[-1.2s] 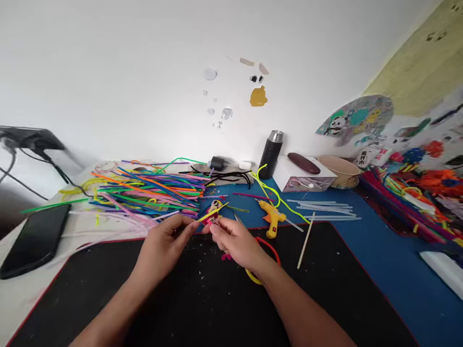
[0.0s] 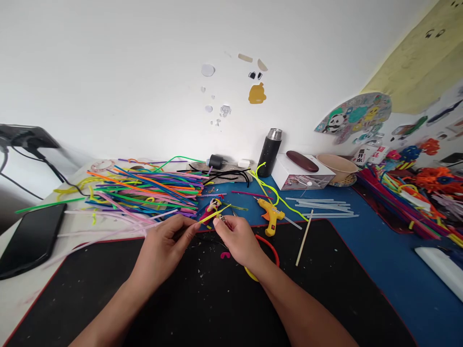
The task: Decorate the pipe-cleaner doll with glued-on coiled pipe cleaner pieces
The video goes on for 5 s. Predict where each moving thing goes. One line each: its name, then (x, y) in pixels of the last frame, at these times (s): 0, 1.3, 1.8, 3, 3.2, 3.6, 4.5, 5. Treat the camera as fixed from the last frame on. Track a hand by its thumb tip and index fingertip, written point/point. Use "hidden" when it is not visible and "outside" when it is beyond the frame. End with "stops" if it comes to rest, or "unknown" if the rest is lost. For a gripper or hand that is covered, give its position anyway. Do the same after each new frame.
left hand: (201, 224)/(199, 230) (201, 223)/(199, 231) (200, 221)/(198, 233) (201, 223)/(198, 235) (202, 223)/(198, 235) (203, 224)/(197, 240) (204, 225)/(200, 238) (202, 225)/(200, 232)
right hand: (213, 218)/(228, 235) (205, 222)/(220, 237) (205, 222)/(220, 237) (210, 217)/(224, 235) (211, 216)/(226, 234) (215, 216)/(229, 234) stops

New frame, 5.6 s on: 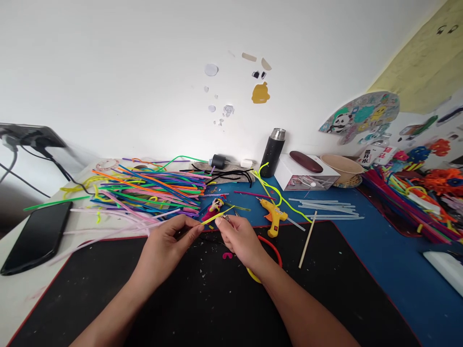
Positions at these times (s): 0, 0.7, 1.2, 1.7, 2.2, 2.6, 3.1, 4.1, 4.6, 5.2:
pink lighter: (224, 218) (228, 220) (241, 213) (240, 214) (237, 216) (233, 216) (231, 223) (245, 210) hidden hidden
right hand: (214, 217)/(227, 234) (221, 210)/(222, 229) (228, 209)/(227, 211) (233, 205)/(247, 221) (225, 217)/(238, 227) (227, 221)/(233, 224) (230, 223)/(230, 225) (250, 209)/(248, 212) (235, 207)/(232, 206) (232, 208)/(231, 212)

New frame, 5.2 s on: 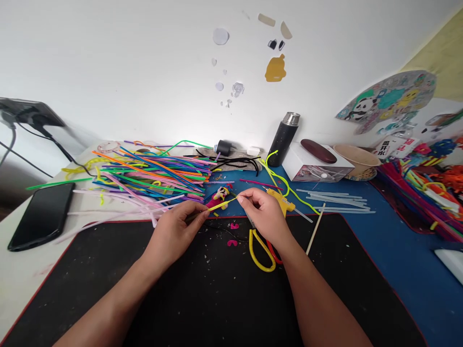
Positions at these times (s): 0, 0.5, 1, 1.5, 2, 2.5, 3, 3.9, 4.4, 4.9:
yellow pipe cleaner: (216, 206) (211, 209) (146, 248) (145, 249) (146, 246) (145, 246) (148, 246) (208, 286) (201, 282) (197, 283)
left hand: (210, 211)/(210, 214) (214, 214)/(213, 211) (215, 218)/(217, 218) (214, 219)/(216, 221) (214, 218)/(217, 218) (213, 220)/(215, 221) (214, 221)/(218, 221) (223, 222)/(219, 227) stops
right hand: (239, 196)/(237, 200) (236, 199)/(235, 203) (220, 214)/(218, 218) (222, 216)/(218, 217) (222, 216)/(219, 219) (224, 218)/(219, 221) (226, 219)/(225, 222) (223, 217)/(223, 222) (223, 215)/(220, 218) (223, 219)/(223, 224)

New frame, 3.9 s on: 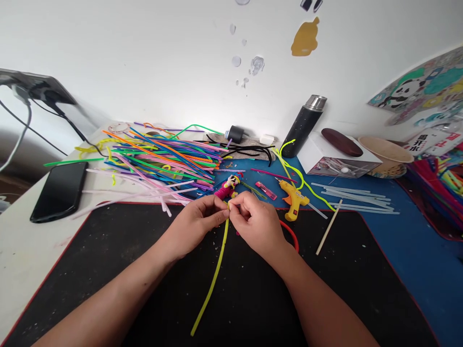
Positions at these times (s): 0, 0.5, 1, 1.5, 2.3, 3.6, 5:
yellow pipe cleaner: (216, 274) (209, 269) (205, 269) (231, 278) (199, 271) (186, 278) (187, 273)

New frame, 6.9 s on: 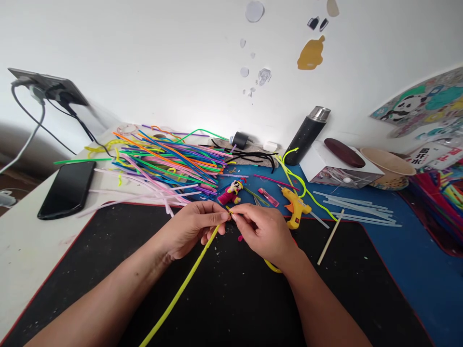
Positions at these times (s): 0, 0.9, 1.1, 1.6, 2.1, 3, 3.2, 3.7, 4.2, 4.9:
yellow pipe cleaner: (189, 276) (201, 275) (211, 272) (202, 266) (202, 272) (201, 260) (205, 263) (216, 272) (243, 250) (250, 252)
left hand: (237, 214)/(226, 221) (240, 223)/(229, 222) (239, 217)/(232, 221) (243, 224)/(233, 226) (240, 218)/(232, 224) (241, 218)/(236, 228) (238, 217)/(235, 229) (244, 222)/(236, 231) (233, 205)/(231, 213) (215, 189)/(221, 194)
right hand: (235, 214)/(228, 215) (237, 215)/(231, 218) (239, 213)/(233, 217) (239, 213)/(235, 217) (238, 212)/(231, 216) (239, 212)/(237, 218) (239, 211)/(237, 217) (233, 212)/(234, 219) (229, 212)/(227, 209) (227, 220)/(236, 231)

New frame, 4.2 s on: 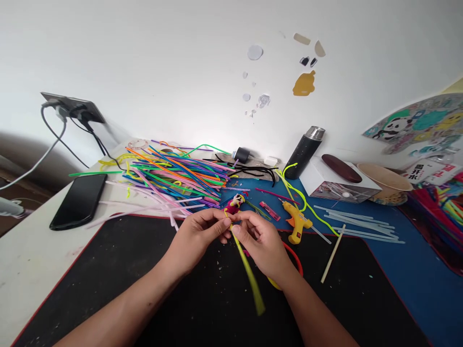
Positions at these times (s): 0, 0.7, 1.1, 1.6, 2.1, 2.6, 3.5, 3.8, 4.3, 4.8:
yellow pipe cleaner: (246, 264) (253, 266) (254, 266) (243, 262) (208, 277) (201, 276) (204, 283) (205, 276) (211, 280) (232, 222)
left hand: (236, 219)/(234, 226) (220, 203)/(225, 207) (224, 208)/(225, 208) (230, 217)/(227, 221) (237, 225)/(231, 230) (240, 230)/(232, 234) (239, 231)/(233, 234) (241, 227)/(232, 233) (242, 231)/(237, 235) (236, 222)/(229, 230)
right hand: (232, 225)/(230, 222) (230, 233)/(238, 244) (229, 234)/(240, 245) (226, 237)/(232, 245) (237, 220)/(236, 224) (238, 224)/(238, 229) (236, 225)/(238, 232) (236, 221)/(236, 226) stops

